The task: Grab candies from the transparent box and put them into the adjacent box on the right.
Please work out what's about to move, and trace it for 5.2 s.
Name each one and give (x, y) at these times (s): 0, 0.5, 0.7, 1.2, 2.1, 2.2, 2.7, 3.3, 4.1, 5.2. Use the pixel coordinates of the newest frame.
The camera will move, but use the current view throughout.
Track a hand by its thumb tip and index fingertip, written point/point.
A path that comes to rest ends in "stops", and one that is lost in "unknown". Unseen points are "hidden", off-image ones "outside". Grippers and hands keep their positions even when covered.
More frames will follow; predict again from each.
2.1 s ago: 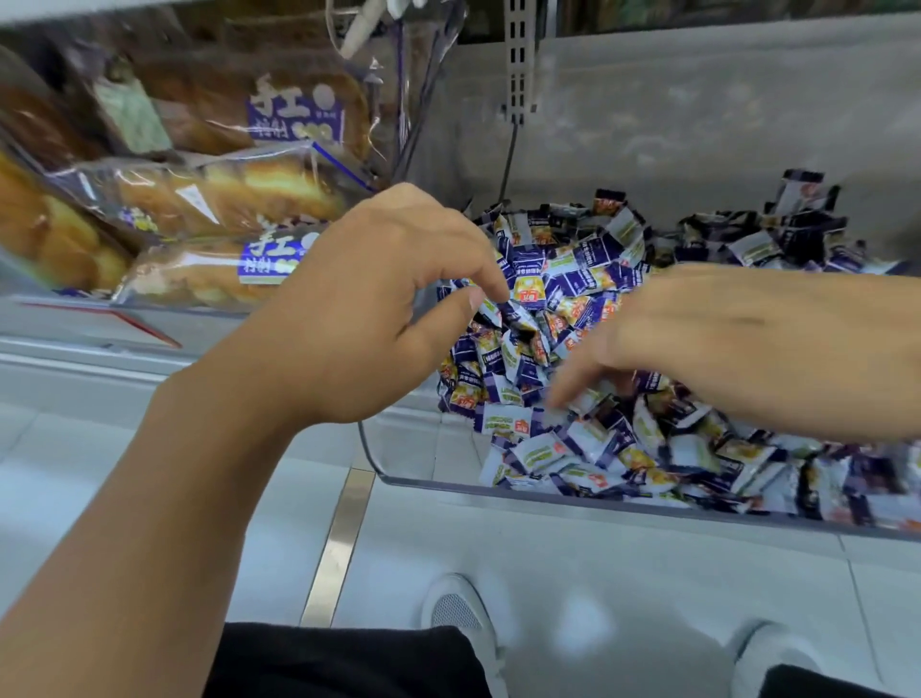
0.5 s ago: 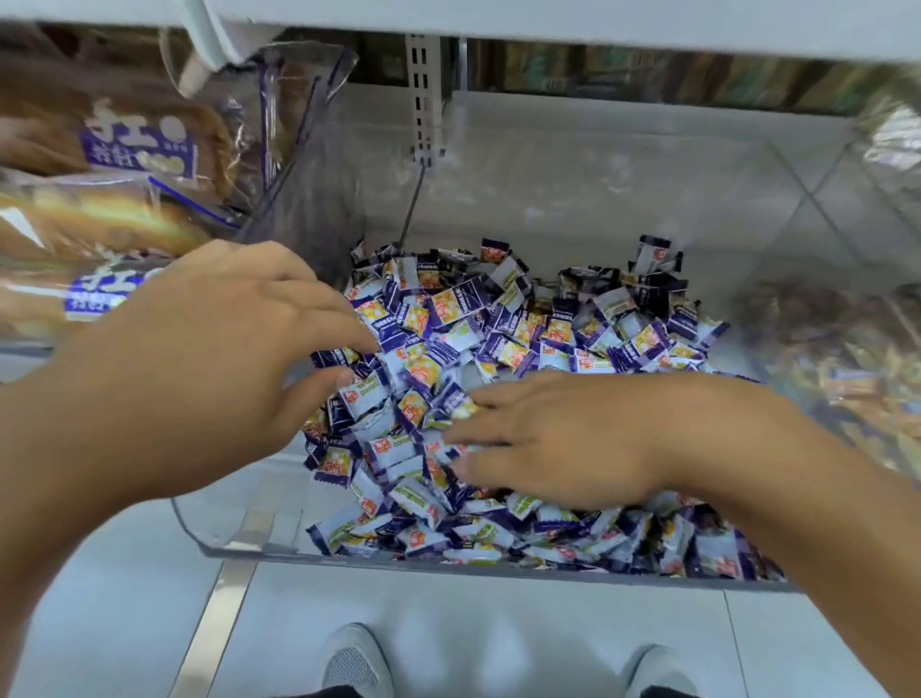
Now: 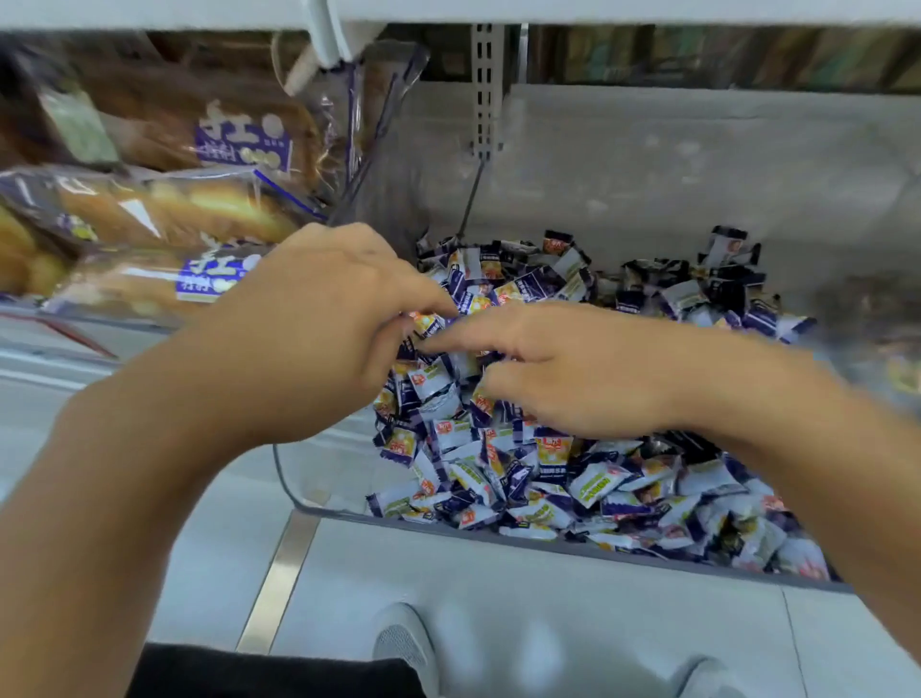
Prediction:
left hand: (409, 324)/(445, 315) (392, 308)/(441, 315) (379, 317)/(418, 336) (374, 328)/(423, 336) (375, 320)/(421, 324) (374, 322)/(425, 322) (374, 321)/(423, 327) (481, 363)/(462, 361) (823, 328)/(820, 345) (491, 418)/(499, 414)
right hand: (481, 371)/(418, 359) (492, 426)/(475, 432) (436, 375)/(379, 346) (483, 331)/(446, 311) (469, 401)/(445, 385) (503, 422)/(482, 408) (551, 339)/(546, 271) (585, 341)/(616, 373) (918, 401)/(884, 396) (573, 378)/(550, 377)

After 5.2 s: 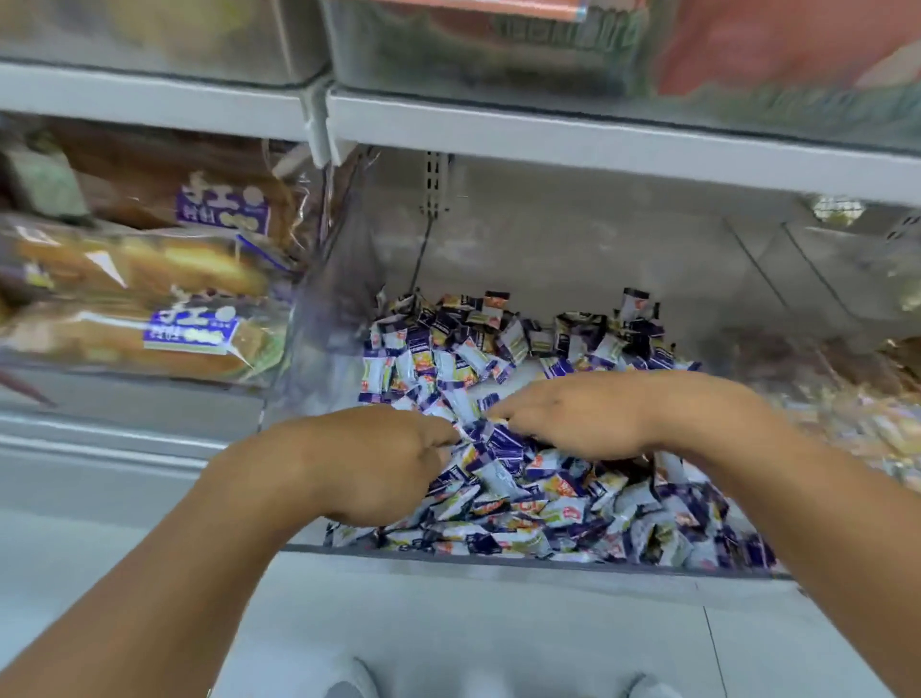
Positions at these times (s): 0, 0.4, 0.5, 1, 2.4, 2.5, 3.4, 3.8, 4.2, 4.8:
left hand: (449, 452)/(455, 449) (419, 330)/(427, 333) (377, 348)/(399, 314) (360, 335)/(388, 259) (348, 334)/(390, 263) (349, 336)/(391, 266) (512, 444)/(474, 377) (476, 425)/(455, 436) (476, 427)/(455, 443) (486, 459)/(477, 416)
right hand: (518, 415)/(498, 414) (428, 381)/(400, 351) (449, 400)/(421, 376) (391, 368)/(364, 313) (502, 314)/(482, 300) (474, 336)/(470, 341) (563, 306)/(564, 332) (488, 382)/(463, 365) (570, 414)/(528, 398) (612, 389)/(592, 362)

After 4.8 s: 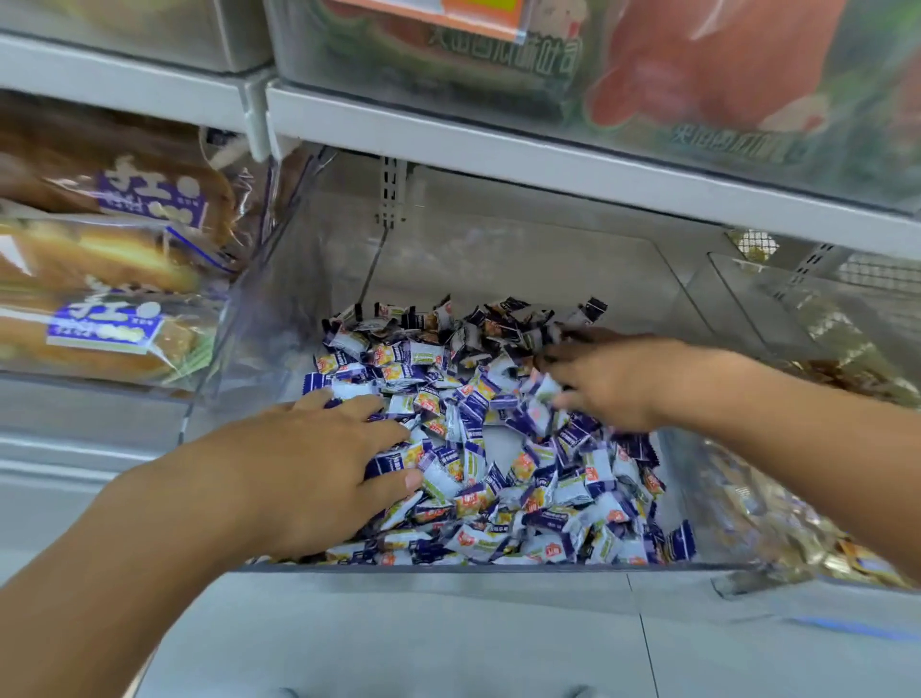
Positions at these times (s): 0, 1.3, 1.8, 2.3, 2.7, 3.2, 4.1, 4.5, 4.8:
left hand: (427, 470)/(422, 427) (449, 435)/(437, 413) unknown
right hand: (556, 402)/(538, 376) (590, 405)/(534, 415) (574, 479)/(506, 483) (468, 504)/(409, 463) (388, 531)/(309, 507) (428, 447)/(388, 429) (330, 397)/(328, 339) (330, 389)/(301, 362) (320, 368)/(328, 317)

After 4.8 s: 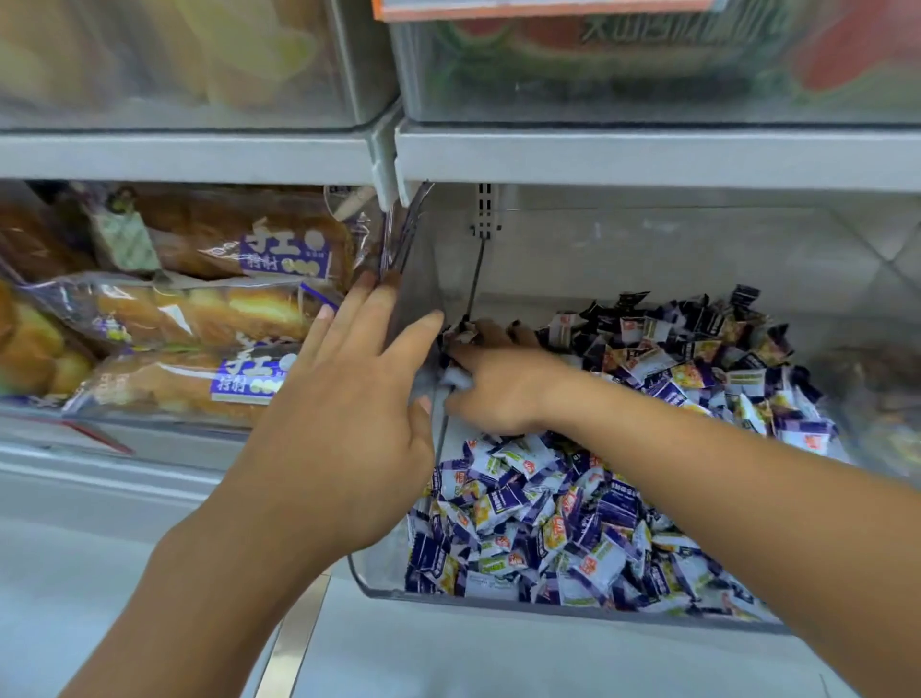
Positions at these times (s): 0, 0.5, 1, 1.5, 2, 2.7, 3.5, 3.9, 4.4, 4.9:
left hand: (424, 395)/(438, 302) (614, 465)/(590, 383) (516, 456)/(482, 437) (578, 437)/(569, 382) (555, 448)/(565, 381) (641, 552)/(631, 430) (550, 487)/(526, 389) (534, 475)/(539, 370) (584, 503)/(555, 456) (613, 522)/(598, 490)
right hand: (439, 398)/(440, 342) (631, 333)/(657, 318) (592, 299)/(565, 301) (704, 326)/(700, 330) (660, 382)/(629, 317) (713, 460)/(660, 414) (731, 592)/(593, 515) (674, 600)/(580, 552) (635, 425)/(582, 372) (670, 532)/(645, 481)

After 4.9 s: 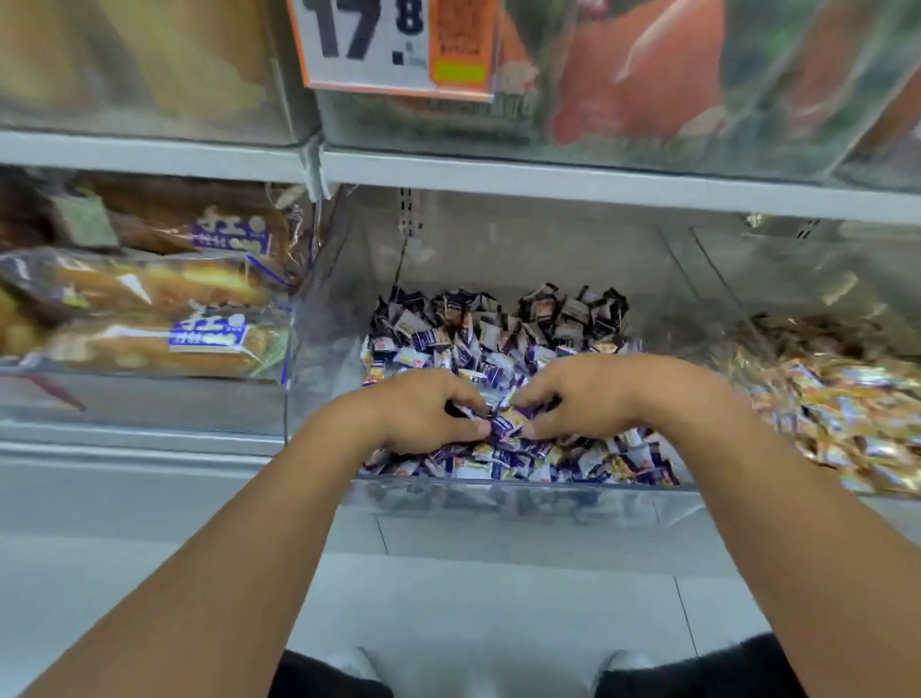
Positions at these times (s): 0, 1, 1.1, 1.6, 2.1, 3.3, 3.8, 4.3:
handful of purple wrapped candies: (499, 414) (498, 405) (511, 391) hidden hidden hidden hidden hidden
left hand: (490, 433)/(485, 418) (431, 444)/(458, 369) (461, 424)/(479, 370) (436, 458)/(435, 462) (345, 365)/(383, 327) (315, 369)/(372, 343) (327, 363)/(378, 338) (344, 370)/(371, 336)
right hand: (524, 432)/(516, 407) (564, 450)/(538, 372) (555, 423)/(539, 367) (469, 475)/(437, 475) (419, 415)/(397, 388) (420, 354)/(394, 340) (412, 367)/(383, 364) (465, 370)/(428, 344)

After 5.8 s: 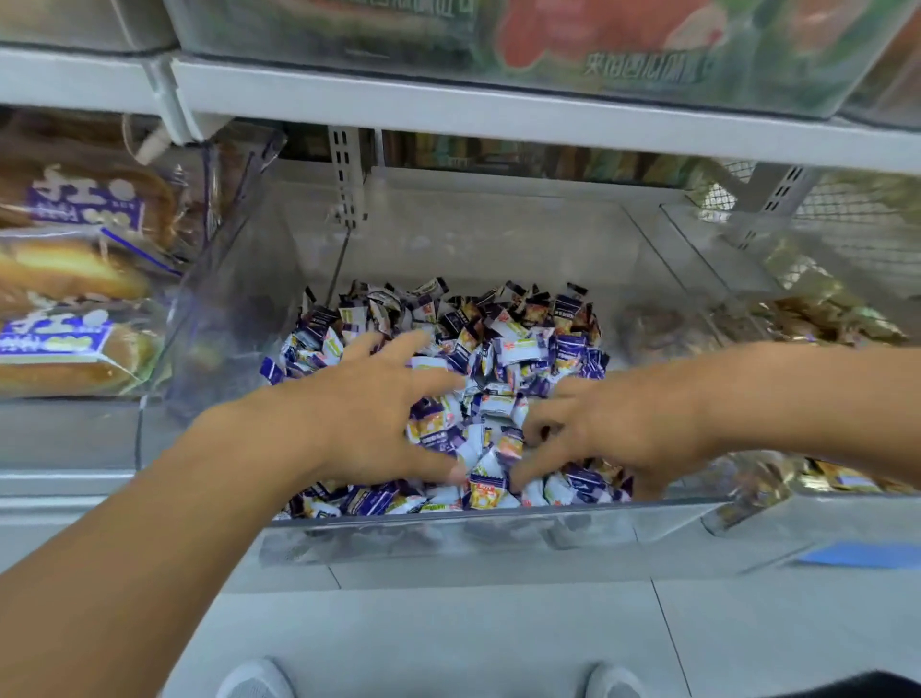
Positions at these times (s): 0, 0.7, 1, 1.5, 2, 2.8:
transparent box of purple candies: (446, 374) (446, 374) (446, 374) (458, 372) (497, 342) (554, 350)
left hand: (462, 473)/(469, 379) (376, 370)/(385, 318) (386, 348)/(384, 324) (326, 506)/(349, 496) (364, 438)/(359, 421) (844, 497)/(841, 485)
right hand: (637, 502)/(516, 491) (498, 466)/(435, 420) (522, 408)/(501, 400) (556, 489)/(589, 479) (594, 428)/(586, 426) outside

